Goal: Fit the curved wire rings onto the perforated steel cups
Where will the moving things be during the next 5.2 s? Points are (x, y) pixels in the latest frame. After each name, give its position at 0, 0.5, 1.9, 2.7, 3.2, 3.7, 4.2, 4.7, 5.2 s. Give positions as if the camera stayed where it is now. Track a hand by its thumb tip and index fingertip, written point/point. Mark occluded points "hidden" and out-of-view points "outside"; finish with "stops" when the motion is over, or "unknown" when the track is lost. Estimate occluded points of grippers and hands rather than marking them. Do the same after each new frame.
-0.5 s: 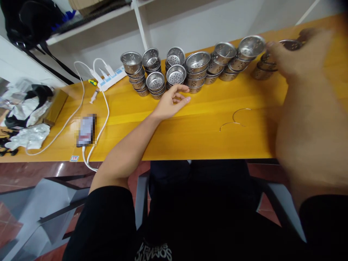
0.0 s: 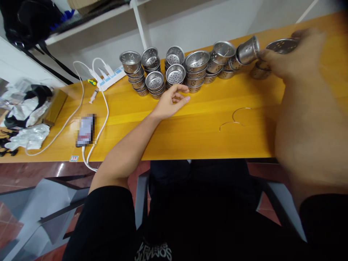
perforated steel cup: hidden hidden hidden hidden hidden (248, 44) (186, 96) stops
perforated steel cup: hidden hidden (277, 49) hidden hidden (273, 30) (199, 86) (212, 94) (211, 95)
left hand: (187, 99)/(187, 90) (187, 100)/(187, 91) (188, 100)/(186, 92) (188, 100)/(187, 93) (188, 100)/(187, 92) (188, 100)/(186, 89) (192, 110)/(190, 85) stops

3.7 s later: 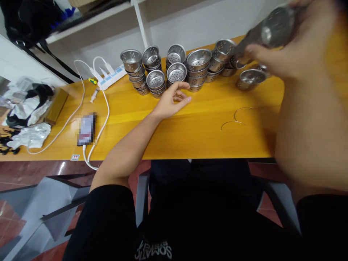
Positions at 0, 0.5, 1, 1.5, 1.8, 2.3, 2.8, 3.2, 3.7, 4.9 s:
perforated steel cup: (251, 42) (187, 95) (188, 93) (189, 94) (188, 94) (189, 93) (189, 94) (184, 91) (183, 89) (182, 88)
perforated steel cup: (277, 27) (200, 84) (214, 93) (213, 94) (213, 94) (213, 94) (213, 94) (213, 94) (213, 94) hidden
curved wire ring: (229, 122) (229, 122) (229, 122) (229, 122) (228, 121) (223, 124) (221, 95) (217, 45) (202, 63) (191, 78)
left hand: (188, 99)/(187, 88) (193, 109)/(191, 84) (192, 106)/(188, 83) (192, 107)/(187, 84) (191, 107)/(187, 84) (191, 108)/(188, 85) (193, 107)/(188, 85) (192, 104)/(185, 82) (189, 98)/(184, 76) (190, 99)/(184, 72)
right hand: (230, 59)/(259, 21) (191, 100)/(189, 61) (205, 105)/(207, 85) unknown

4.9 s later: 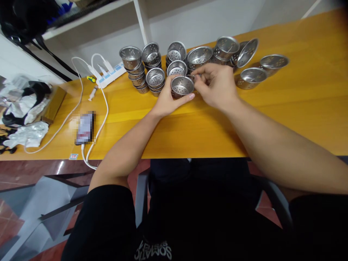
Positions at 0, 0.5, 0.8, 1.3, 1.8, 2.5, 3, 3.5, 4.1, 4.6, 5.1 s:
perforated steel cup: (182, 86) (183, 88) (183, 88) (182, 87) (182, 88) (181, 85) (176, 74) (161, 68) (158, 72) stops
curved wire ring: (191, 76) (191, 80) (189, 82) (186, 87) (185, 90) hidden hidden hidden hidden hidden hidden
left hand: (190, 98)/(184, 70) (193, 103)/(184, 74) (190, 100)/(184, 77) (188, 100)/(184, 77) (189, 101)/(184, 77) (190, 95)/(183, 72) (184, 86)/(170, 59) (168, 79)/(152, 53) (169, 79)/(161, 70) (168, 77)/(161, 75) (165, 79)/(159, 69)
right hand: (181, 80)/(184, 73) (180, 87)/(182, 77) (180, 81)/(185, 83) (187, 91)/(190, 86) (182, 98)/(191, 90) (184, 90)/(186, 90) (185, 84)/(189, 70) (187, 79)/(188, 75) (182, 84)/(186, 81) (184, 83)/(185, 84) (185, 82)/(180, 81)

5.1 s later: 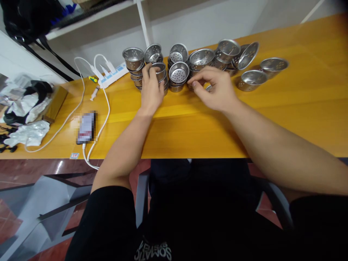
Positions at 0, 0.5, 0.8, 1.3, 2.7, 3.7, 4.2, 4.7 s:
perforated steel cup: hidden hidden hidden hidden (215, 93) (191, 92) (189, 93) (185, 93)
curved wire ring: hidden hidden hidden hidden (240, 109) (240, 109) (233, 110) (228, 96)
left hand: (167, 79)/(161, 70) (167, 82)/(162, 71) (166, 84)/(162, 72) (170, 82)/(161, 68) (176, 81)/(170, 60) (188, 106)/(193, 77) (186, 105)/(190, 75) (185, 102)/(184, 73)
right hand: (186, 83)/(182, 82) (188, 82)/(182, 85) (187, 83)/(184, 87) (186, 84)/(183, 89) (225, 101)/(228, 94) (229, 104)/(228, 100) (240, 110)/(242, 112) unknown

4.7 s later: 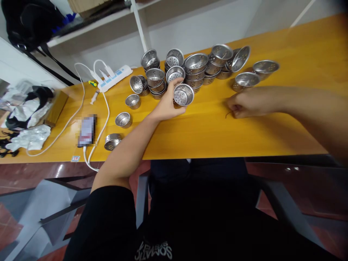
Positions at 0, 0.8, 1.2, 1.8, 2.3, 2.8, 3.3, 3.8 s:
perforated steel cup: (183, 95) (180, 91) (179, 92) (181, 90) (181, 91) (180, 90) (180, 91) (178, 89)
curved wire ring: (224, 98) (208, 61) (197, 69) (186, 82) (185, 85) (184, 91) (183, 93) hidden
left hand: (182, 104)/(181, 76) (184, 99)/(179, 77) (189, 104)/(181, 79) (189, 106)/(179, 75) (188, 101)/(182, 77) (187, 102)/(182, 80) (188, 101)/(182, 82) (186, 98)/(178, 80)

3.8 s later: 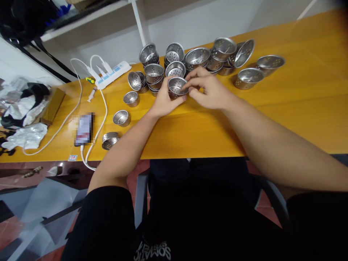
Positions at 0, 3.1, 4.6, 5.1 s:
perforated steel cup: (177, 86) (181, 92) (181, 95) (181, 95)
perforated steel cup: (270, 64) hidden (245, 75) (246, 75)
left hand: (186, 96)/(178, 76) (181, 100)/(180, 95) (112, 83)/(113, 75) unknown

